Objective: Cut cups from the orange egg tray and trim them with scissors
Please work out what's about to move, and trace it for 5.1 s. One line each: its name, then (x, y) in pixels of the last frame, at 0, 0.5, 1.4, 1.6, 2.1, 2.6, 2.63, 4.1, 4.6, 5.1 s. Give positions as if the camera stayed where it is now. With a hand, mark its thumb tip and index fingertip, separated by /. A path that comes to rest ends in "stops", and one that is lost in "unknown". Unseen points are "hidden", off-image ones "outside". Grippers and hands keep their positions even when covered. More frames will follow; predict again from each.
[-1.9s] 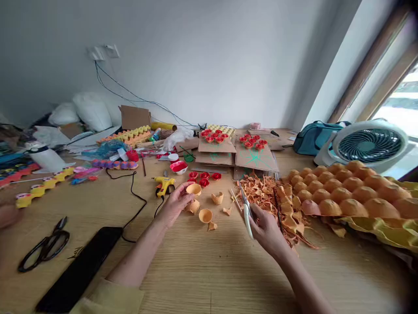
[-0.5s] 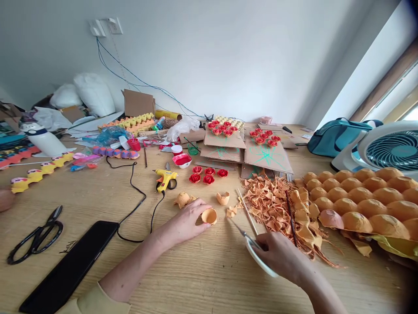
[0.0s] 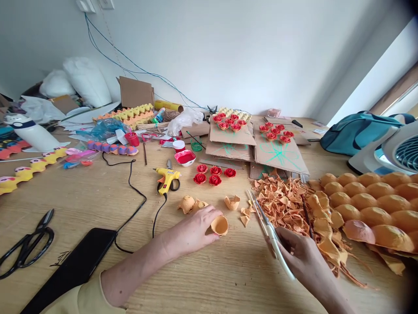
white-handled scissors: (270, 234) (274, 234) (266, 227) (258, 225) (264, 224) (262, 228) (262, 228) (263, 228) (264, 225) (278, 210)
trimmed orange egg-tray cup: (219, 225) (224, 217) (224, 212) (224, 212) (224, 212) (224, 212) (224, 212) (232, 181) (233, 187) (233, 187)
trimmed orange egg-tray cup: (219, 229) (224, 221) (224, 217) (224, 217) (224, 217) (224, 217) (224, 217) hidden hidden hidden
rough-edged orange egg-tray cup: (201, 206) (201, 206) (201, 206) (204, 208) (209, 194) (211, 194) (211, 194) hidden hidden (216, 199)
orange egg-tray cup: (232, 203) (232, 203) (232, 203) (232, 203) (232, 203) (232, 203) (232, 203) (232, 203) (233, 201) (247, 213)
left hand: (218, 237)/(225, 222) (226, 228)/(229, 214) (221, 190)/(221, 185) (201, 221)/(210, 202) (210, 198)/(215, 191) (213, 187)/(214, 187) (213, 187)/(215, 187) (228, 187)/(229, 190) (230, 203)/(234, 201) (239, 222)/(248, 223)
right hand: (266, 240)/(283, 255) (269, 240)/(275, 254) (258, 235)/(263, 246) (253, 229)/(255, 240) (262, 230)/(265, 241) (259, 231)/(266, 245) (259, 231)/(266, 244) (260, 232)/(266, 244) (261, 231)/(268, 242) (267, 221)/(269, 222)

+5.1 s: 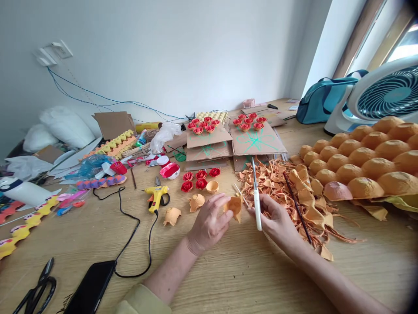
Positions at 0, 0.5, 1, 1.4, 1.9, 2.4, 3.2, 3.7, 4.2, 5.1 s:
white-handled scissors: (256, 195) (259, 194) (266, 194) (266, 195) (260, 196) (258, 199) (262, 197) (263, 197) (252, 211) (256, 201)
orange egg-tray cup: (234, 207) (241, 218) (245, 222) (240, 214) (233, 206) (231, 213) (236, 208) (241, 213) (225, 203) (239, 212)
left hand: (226, 218)/(234, 216) (232, 227)/(242, 217) (240, 226)/(242, 207) (239, 225)/(237, 203) (227, 211)/(227, 196) (238, 224)/(231, 203) (233, 219)/(235, 219) (238, 226)/(231, 199) (226, 208)/(220, 194) (238, 225)/(238, 200)

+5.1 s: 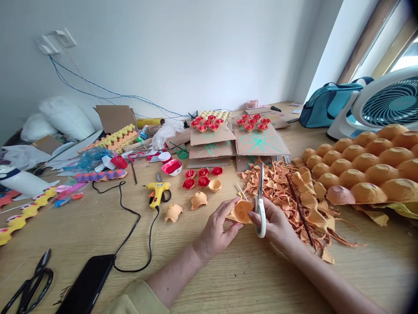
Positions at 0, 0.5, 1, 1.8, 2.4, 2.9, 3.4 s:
white-handled scissors: (260, 201) (248, 211) stops
orange egg-tray cup: (242, 211) (222, 197) (226, 203) (226, 202) (225, 203) stops
left hand: (241, 224)/(241, 199) (225, 205)/(218, 187) (230, 210)/(223, 194) (229, 209)/(222, 194) (225, 208)/(220, 196) (222, 205)/(220, 194) (217, 203)/(217, 193)
right hand: (247, 215)/(251, 211) (249, 217)/(253, 216) (248, 220)/(252, 217) (248, 218)/(256, 224) stops

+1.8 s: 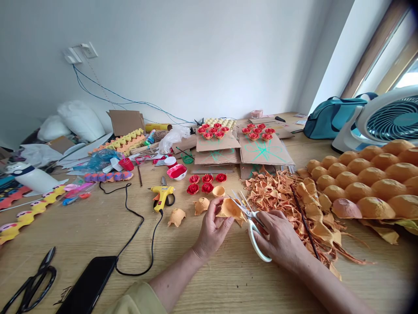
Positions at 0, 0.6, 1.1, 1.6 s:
left hand: (233, 216)/(226, 201) (230, 215)/(225, 203) (226, 212)/(224, 201) (221, 209)/(222, 200)

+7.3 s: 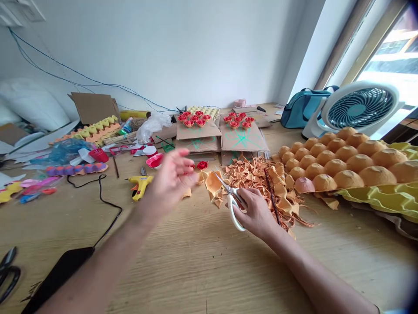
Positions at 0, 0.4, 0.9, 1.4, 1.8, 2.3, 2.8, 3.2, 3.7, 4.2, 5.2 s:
white-handled scissors: (232, 198) (228, 201) (227, 206) (226, 207) stops
orange egg-tray cup: (214, 184) (210, 188) (208, 194) (206, 194) (204, 194) (207, 200) (205, 198) (204, 195) stops
left hand: (203, 181)/(196, 160) (208, 193)/(208, 180) (206, 198)/(208, 187) (200, 195)/(204, 187) (198, 194)/(198, 188) (203, 200)/(204, 195) (200, 196)/(202, 191) (192, 194)/(201, 186) (206, 201)/(201, 186) (204, 200)/(202, 185) (201, 202)/(201, 188)
right hand: (232, 203)/(241, 209) (229, 206)/(238, 211) (228, 210)/(235, 212) (227, 211)/(233, 215) (227, 211)/(233, 216) (224, 214)/(231, 215) (224, 213)/(233, 219) (224, 212)/(234, 219) (223, 213)/(230, 218) (223, 212)/(229, 217) (226, 213)/(234, 219)

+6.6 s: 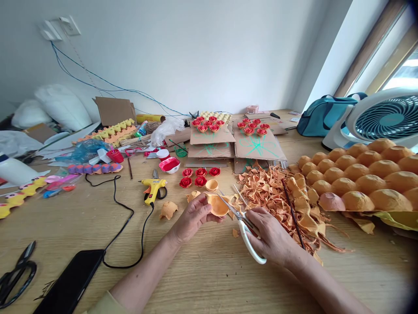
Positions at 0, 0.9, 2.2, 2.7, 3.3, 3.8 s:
left hand: (212, 206)/(218, 201) (223, 218)/(220, 206) (221, 215)/(220, 204) (213, 205)/(218, 196) (215, 207)/(218, 201) (216, 209)/(220, 203)
right hand: (241, 228)/(252, 236) (243, 226)/(249, 229) (242, 226)/(247, 227) (242, 227)/(251, 235) stops

